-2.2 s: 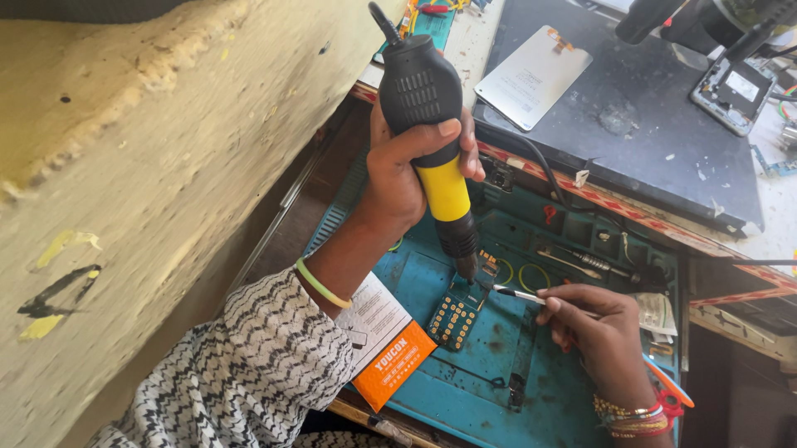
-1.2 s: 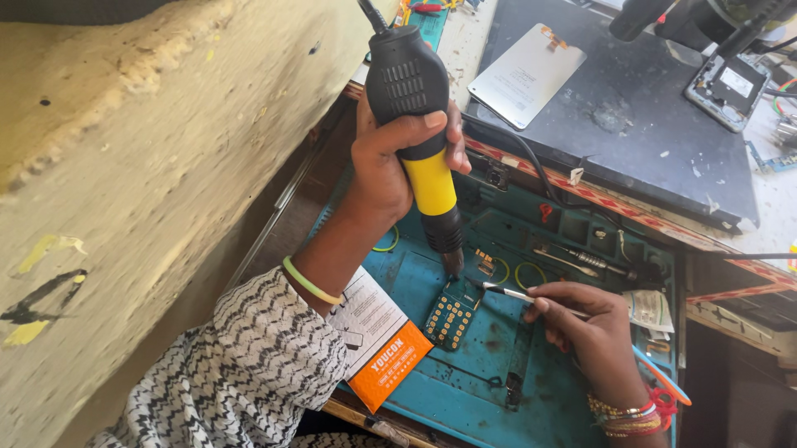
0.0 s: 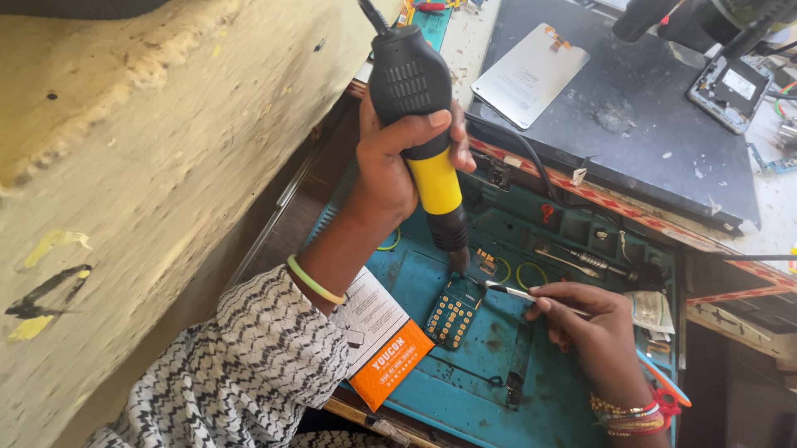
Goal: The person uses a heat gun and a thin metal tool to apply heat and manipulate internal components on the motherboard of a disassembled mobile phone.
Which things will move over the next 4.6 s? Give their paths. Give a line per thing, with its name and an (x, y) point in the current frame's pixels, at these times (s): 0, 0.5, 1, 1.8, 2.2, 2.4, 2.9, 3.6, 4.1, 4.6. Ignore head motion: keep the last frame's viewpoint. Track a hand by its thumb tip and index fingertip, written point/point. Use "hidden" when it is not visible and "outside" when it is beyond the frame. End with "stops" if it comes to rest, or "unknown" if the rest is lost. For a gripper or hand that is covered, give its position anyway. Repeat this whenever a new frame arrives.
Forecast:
thin metal blade tool: (523, 295) (543, 293) (525, 308) (523, 307) (522, 306) (523, 302) stops
left hand: (435, 120)/(442, 94) (444, 124)/(443, 86) (451, 130)/(456, 100) (452, 131)/(458, 104) (449, 130)/(455, 105) (448, 131)/(452, 105) (442, 129)/(442, 88) (427, 110)/(433, 87) (443, 123)/(447, 94) (444, 123)/(451, 103)
right hand: (542, 302)/(532, 292) (559, 298)/(552, 290) (548, 312)/(539, 304) (544, 310)/(534, 302) (543, 309)/(532, 301) (544, 306)/(534, 298) stops

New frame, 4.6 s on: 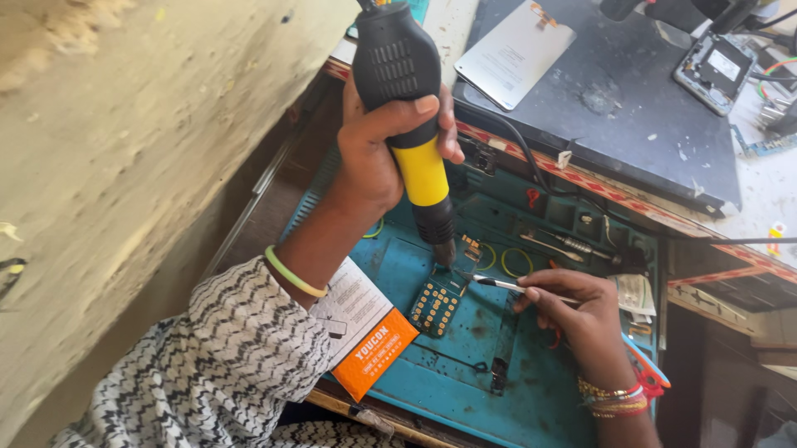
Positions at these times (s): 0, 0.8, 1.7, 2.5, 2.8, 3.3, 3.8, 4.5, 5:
left hand: (422, 104)/(430, 82) (420, 107)/(427, 76) (420, 108)/(423, 72) (417, 107)/(423, 72) (417, 108)/(424, 72) (417, 109)/(421, 69) (418, 110)/(422, 72) (419, 108)/(420, 68) (419, 109)/(424, 75)

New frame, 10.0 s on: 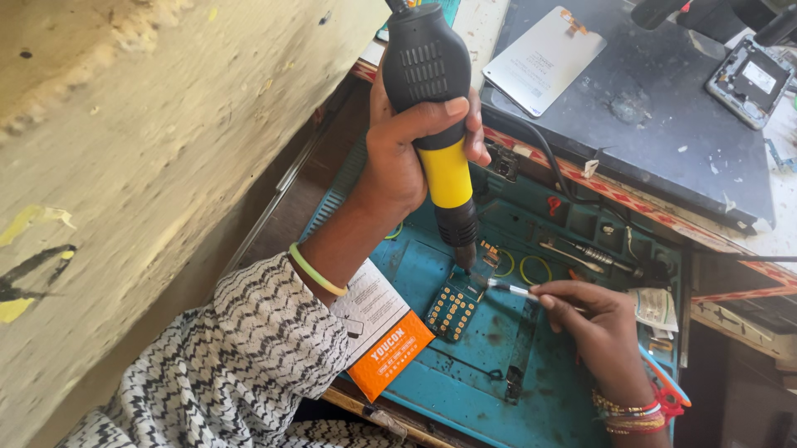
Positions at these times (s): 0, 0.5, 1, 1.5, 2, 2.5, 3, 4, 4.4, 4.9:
thin metal blade tool: (523, 292) (525, 291) (527, 294) (527, 293) (529, 293) (530, 293) (530, 294) (530, 295) (538, 295) (539, 296)
left hand: (451, 107)/(458, 73) (455, 110)/(457, 69) (457, 113)/(452, 66) (457, 110)/(450, 60) (457, 110)/(456, 64) (458, 107)/(454, 60) (450, 111)/(451, 65) (445, 100)/(451, 80) (437, 92)/(446, 68) (434, 93)/(444, 68)
right hand: (545, 300)/(536, 290) (550, 298)/(542, 289) (549, 302)/(540, 291) (549, 300)/(540, 293) (550, 301)/(540, 294) (551, 301)/(543, 293) (554, 301)/(544, 294) (554, 302)/(545, 291) (563, 298)/(551, 287) (564, 301)/(549, 289)

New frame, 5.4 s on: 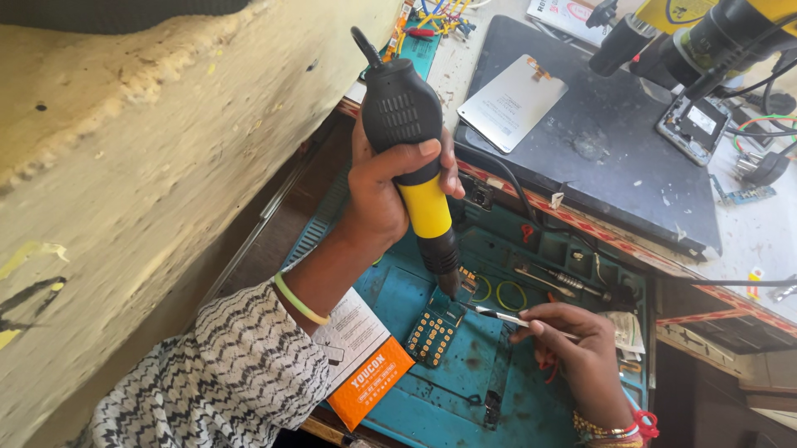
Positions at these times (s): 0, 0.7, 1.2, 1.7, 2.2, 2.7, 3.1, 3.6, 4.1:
left hand: (425, 148)/(429, 113) (429, 150)/(427, 107) (429, 150)/(428, 106) (429, 154)/(420, 101) (432, 155)/(420, 82) (437, 159)/(433, 89) (440, 156)/(443, 99) (432, 154)/(440, 140) (431, 151)/(439, 141)

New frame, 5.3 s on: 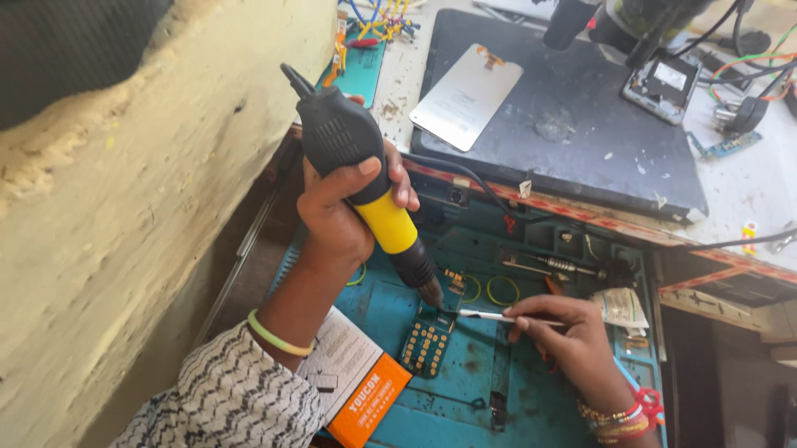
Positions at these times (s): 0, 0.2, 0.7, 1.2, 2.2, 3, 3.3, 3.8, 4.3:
thin metal blade tool: (496, 317) (495, 317) (503, 320) (504, 319) (516, 304) (511, 298) (508, 303) (513, 298) (508, 294)
left hand: (365, 167)/(357, 96) (366, 169)/(358, 96) (362, 170)/(354, 98) (364, 173)/(354, 103) (365, 166)/(339, 123) stops
right hand: (522, 320)/(510, 313) (521, 319)/(510, 313) (525, 318)/(512, 314) (525, 318)/(514, 313) (535, 313)/(529, 299) (533, 313)/(524, 296) (533, 318)/(523, 303) (536, 311)/(525, 294) (533, 308)/(519, 289)

